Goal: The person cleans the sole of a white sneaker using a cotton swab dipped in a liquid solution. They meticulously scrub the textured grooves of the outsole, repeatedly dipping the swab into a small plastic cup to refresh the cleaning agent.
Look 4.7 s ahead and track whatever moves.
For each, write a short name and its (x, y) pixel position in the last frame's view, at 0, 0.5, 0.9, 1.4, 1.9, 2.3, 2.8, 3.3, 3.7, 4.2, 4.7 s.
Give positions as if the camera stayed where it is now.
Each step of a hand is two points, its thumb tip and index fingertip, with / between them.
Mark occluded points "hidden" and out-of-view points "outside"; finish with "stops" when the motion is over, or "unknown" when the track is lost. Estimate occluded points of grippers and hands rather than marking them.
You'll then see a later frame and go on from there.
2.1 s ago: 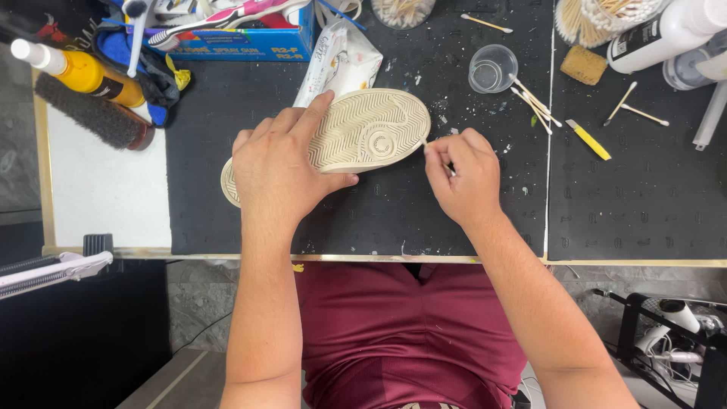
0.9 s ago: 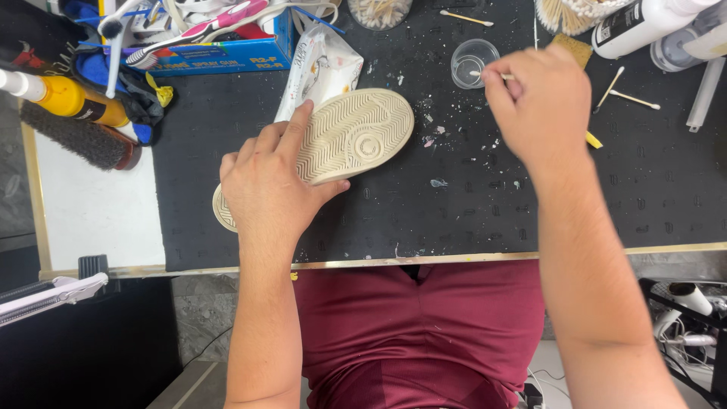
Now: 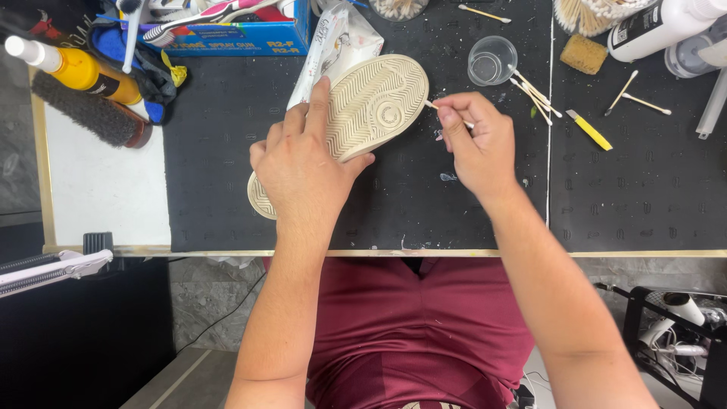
wooden cotton swab: (450, 115) (446, 123) (444, 122) (447, 121) (442, 129) (443, 126) (444, 127) (508, 94) (517, 62) (513, 69) (455, 121)
right hand: (442, 108)/(437, 107) (437, 115)/(436, 115) (438, 117)/(437, 117) (440, 115)/(439, 116) (433, 125)/(434, 126) (435, 122)/(437, 125) (435, 123)/(439, 124) (493, 95)/(497, 96) (518, 75)/(522, 67) (514, 79)/(517, 75) (461, 124)/(467, 116)

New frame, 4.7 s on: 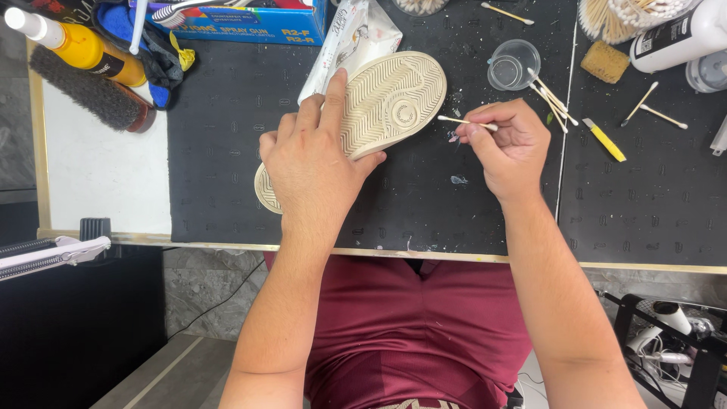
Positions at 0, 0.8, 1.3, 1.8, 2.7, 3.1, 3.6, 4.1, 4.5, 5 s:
wooden cotton swab: (467, 123) (456, 127) (456, 129) (453, 124) (448, 131) (486, 109) (528, 77) (529, 84) (532, 83) (455, 130)
right hand: (473, 126)/(479, 119) (451, 127)/(453, 123) (443, 126)/(442, 125) (445, 127)/(441, 123) (442, 132)/(440, 128) (481, 114)/(481, 110) (530, 77)/(532, 69) (532, 86)/(533, 78) (521, 86)/(526, 82) (448, 123)/(447, 124)

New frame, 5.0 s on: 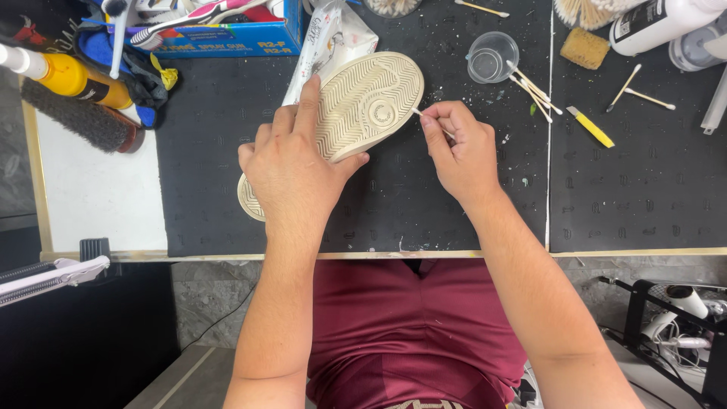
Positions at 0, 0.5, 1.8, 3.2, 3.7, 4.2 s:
wooden cotton swab: (435, 124) (423, 132) (420, 130) (424, 127) (429, 118) (427, 121)

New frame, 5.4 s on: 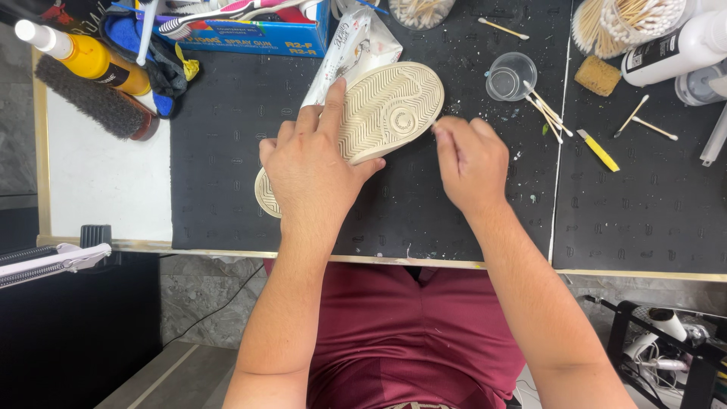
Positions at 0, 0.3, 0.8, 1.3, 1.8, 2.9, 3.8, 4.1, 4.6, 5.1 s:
wooden cotton swab: (443, 133) (441, 131) (440, 131) (439, 135) (447, 130) (443, 138) (524, 84) (538, 64) (462, 121) (454, 127)
right hand: (442, 126)/(439, 124) (439, 133)/(436, 131) (436, 134)/(433, 132) (437, 133)/(433, 131) (441, 128)/(437, 128) (436, 133)/(436, 136) (521, 87)/(522, 85) (530, 70)/(537, 72) (452, 119)/(450, 111) (449, 119)/(444, 120)

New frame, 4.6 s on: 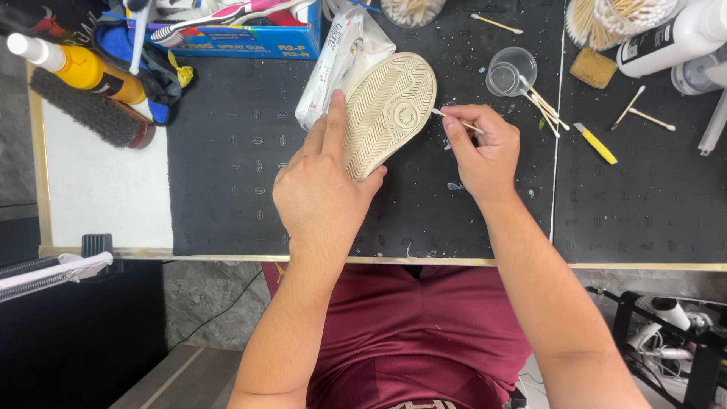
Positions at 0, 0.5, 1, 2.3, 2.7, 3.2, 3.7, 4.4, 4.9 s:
wooden cotton swab: (458, 122) (450, 128) (451, 125) (446, 137) (447, 132) (447, 136) (445, 138) (448, 133) (453, 125)
right hand: (448, 120)/(446, 112) (444, 120)/(440, 121) (445, 120)/(440, 120) (439, 130)/(435, 130) (440, 128)/(438, 124) (438, 129)/(434, 125) (437, 132)/(434, 129) (440, 128)/(436, 124) (441, 125)/(441, 119)

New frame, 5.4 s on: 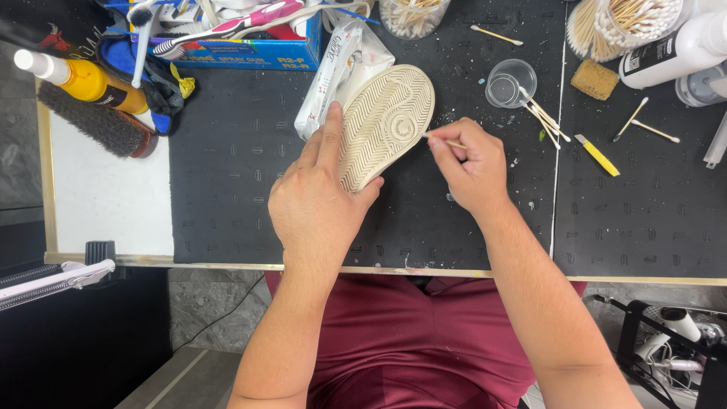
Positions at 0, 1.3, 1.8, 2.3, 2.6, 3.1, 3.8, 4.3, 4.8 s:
white sneaker: (363, 142) (367, 138) (359, 146) (381, 134) stops
wooden cotton swab: (445, 141) outside hidden hidden hidden hidden hidden hidden hidden
wooden cotton swab: hidden hidden hidden (573, 112) (571, 106) (600, 111) (537, 78) (549, 76) (472, 124)
right hand: (435, 140)/(433, 137) (446, 4)/outside (562, 131)/(572, 108) (596, 146)/(612, 130) (584, 133)/(591, 133) (592, 125)/(598, 113) (532, 83)/(539, 82) (548, 79)/(555, 77) (463, 121)/(465, 121)

